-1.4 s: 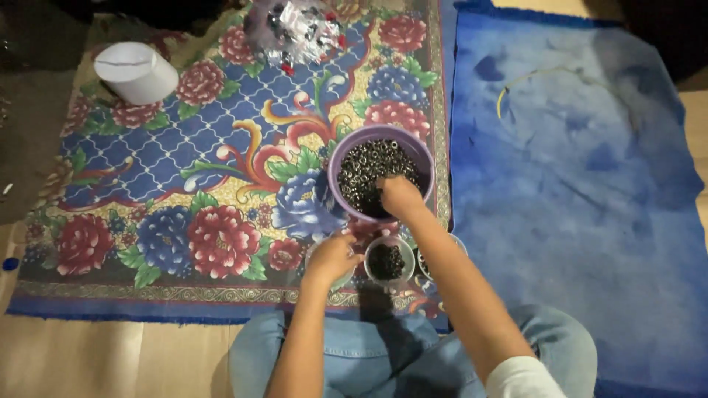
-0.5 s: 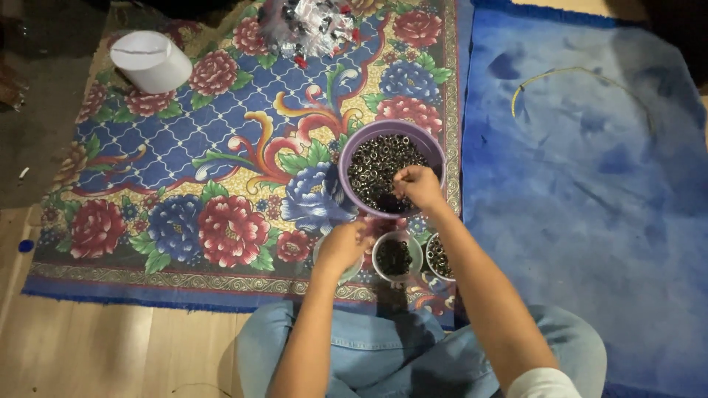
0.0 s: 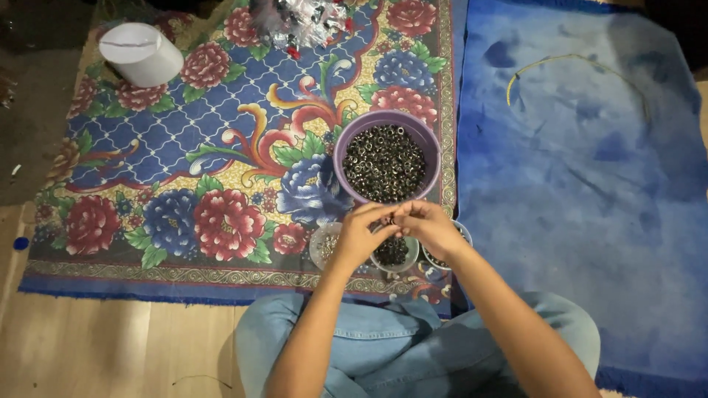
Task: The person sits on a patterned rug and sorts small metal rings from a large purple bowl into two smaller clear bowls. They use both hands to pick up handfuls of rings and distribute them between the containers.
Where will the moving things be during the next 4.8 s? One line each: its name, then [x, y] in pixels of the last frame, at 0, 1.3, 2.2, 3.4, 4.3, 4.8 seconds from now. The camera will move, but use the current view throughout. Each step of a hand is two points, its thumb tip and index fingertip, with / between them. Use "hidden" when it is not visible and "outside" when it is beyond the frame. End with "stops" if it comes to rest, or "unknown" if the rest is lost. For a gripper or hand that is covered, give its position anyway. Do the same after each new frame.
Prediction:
small dark metal ring: [393, 218] [409, 205] [392, 220] [398, 226] hidden hidden
left hand: [396, 231]/[398, 210] [391, 220]/[395, 214] [384, 226]/[384, 219] [393, 231]/[394, 224] [385, 222]/[386, 219] [393, 247]/[392, 236]
right hand: [394, 221]/[394, 216] [415, 206]/[408, 196] [392, 225]/[388, 212] [402, 230]/[396, 225] [465, 230]/[468, 228] [419, 189]/[415, 186]

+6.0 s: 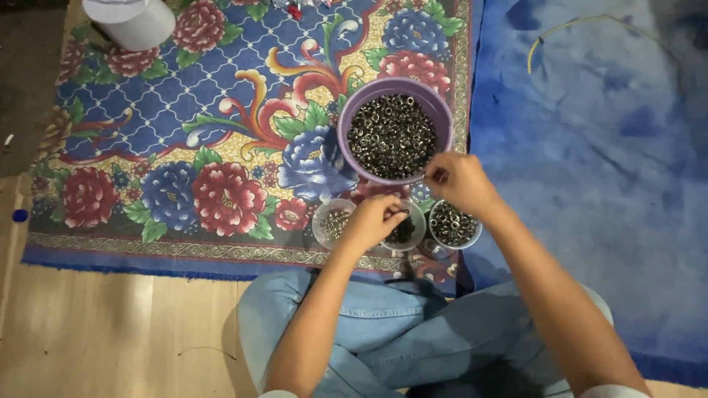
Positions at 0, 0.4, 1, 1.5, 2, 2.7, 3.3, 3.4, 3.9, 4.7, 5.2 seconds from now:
small dark metal ring: [429, 177] [412, 203] hidden hidden hidden hidden hidden hidden hidden hidden hidden
left hand: [405, 218]/[402, 207] [407, 210]/[409, 202] [346, 224]/[342, 223] [364, 216]/[358, 210] [372, 204]/[367, 199] [386, 158]/[390, 153] [389, 157]/[387, 157] [389, 154]/[388, 154] [388, 163]/[388, 162] [385, 184]/[385, 181] [380, 168]/[380, 165]
right hand: [428, 184]/[426, 176] [416, 208]/[416, 200] [428, 206]/[426, 185] [477, 216]/[485, 211] [471, 198]/[484, 201] [451, 186]/[458, 180] [446, 190]/[452, 183] [445, 191]/[451, 183] [426, 184]/[420, 168] [467, 195]/[466, 195] [457, 203]/[464, 197]

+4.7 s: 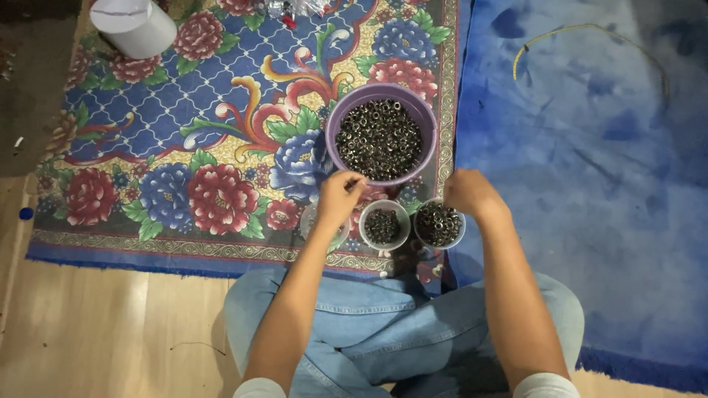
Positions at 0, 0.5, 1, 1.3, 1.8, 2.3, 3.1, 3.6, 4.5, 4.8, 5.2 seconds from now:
small dark metal ring: hidden hidden hidden hidden [365, 184] [366, 199] hidden hidden hidden hidden hidden
left hand: [367, 186]/[367, 183] [364, 171]/[364, 168] [365, 157]/[369, 163] [363, 165]/[365, 165] [361, 190]/[362, 183] [363, 206]/[363, 196] [368, 203]/[366, 195] [378, 212]/[375, 204] [382, 208]/[384, 204] [377, 206]/[379, 203] [388, 225]/[389, 220]
right hand: [449, 198]/[449, 198] [438, 205]/[445, 200] [422, 205]/[428, 204] [421, 203]/[426, 203] [386, 192]/[375, 175] [373, 206]/[369, 198] [408, 196]/[407, 188] [458, 209]/[459, 205] [420, 216]/[424, 217] [427, 217]/[430, 214] [398, 177]/[396, 175]

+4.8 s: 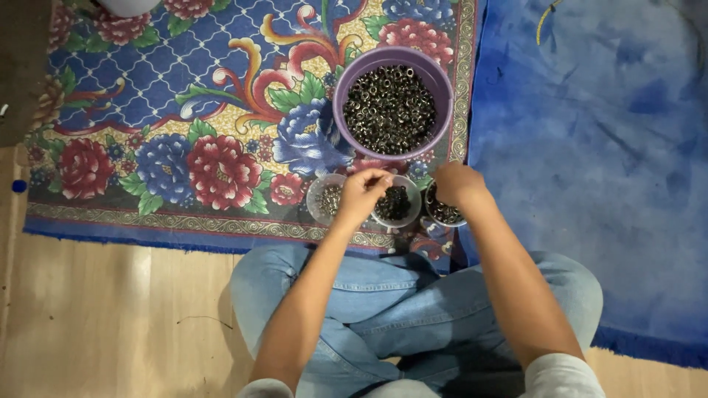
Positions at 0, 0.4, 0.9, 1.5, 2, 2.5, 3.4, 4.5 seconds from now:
small dark metal ring: hidden hidden hidden hidden hidden hidden [390, 124] [387, 162]
left hand: [390, 180]/[391, 177] [401, 200]/[402, 194] [392, 193]/[395, 183] [389, 182]/[389, 169] [397, 204]/[398, 197] [395, 205]/[396, 195] [390, 188]/[392, 180] [387, 174]/[384, 161]
right hand: [440, 192]/[443, 189] [412, 149]/[410, 146] [391, 140]/[390, 138] [412, 164]/[405, 161] [424, 179]/[418, 177] [401, 132]/[395, 127] [391, 130]/[391, 123] [396, 162]/[393, 159]

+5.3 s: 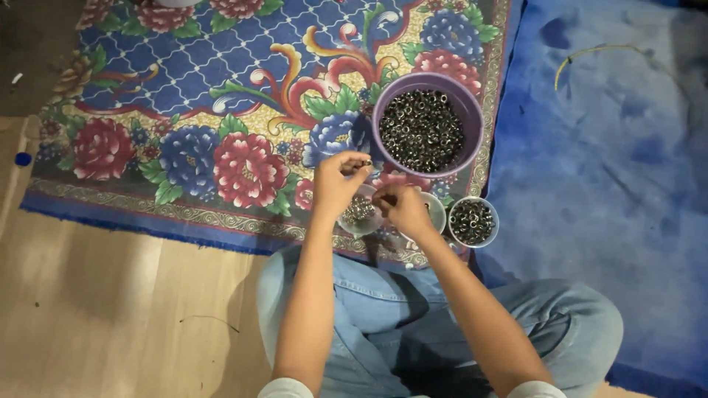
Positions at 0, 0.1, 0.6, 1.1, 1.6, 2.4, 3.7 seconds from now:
small dark metal ring: [367, 164] [368, 164] [374, 164] [402, 191] [420, 207] [434, 198] hidden
left hand: [369, 170]/[370, 158] [370, 171]/[370, 160] [373, 171]/[376, 158] [400, 203]/[403, 185] [419, 218]/[419, 197] [430, 210]/[430, 194] [424, 198]/[425, 191]
right hand: [376, 206]/[371, 200] [373, 207]/[369, 202] [371, 205]/[368, 195] [418, 202]/[413, 189] [423, 210]/[422, 204] [445, 203]/[439, 195] [495, 196]/[488, 194]

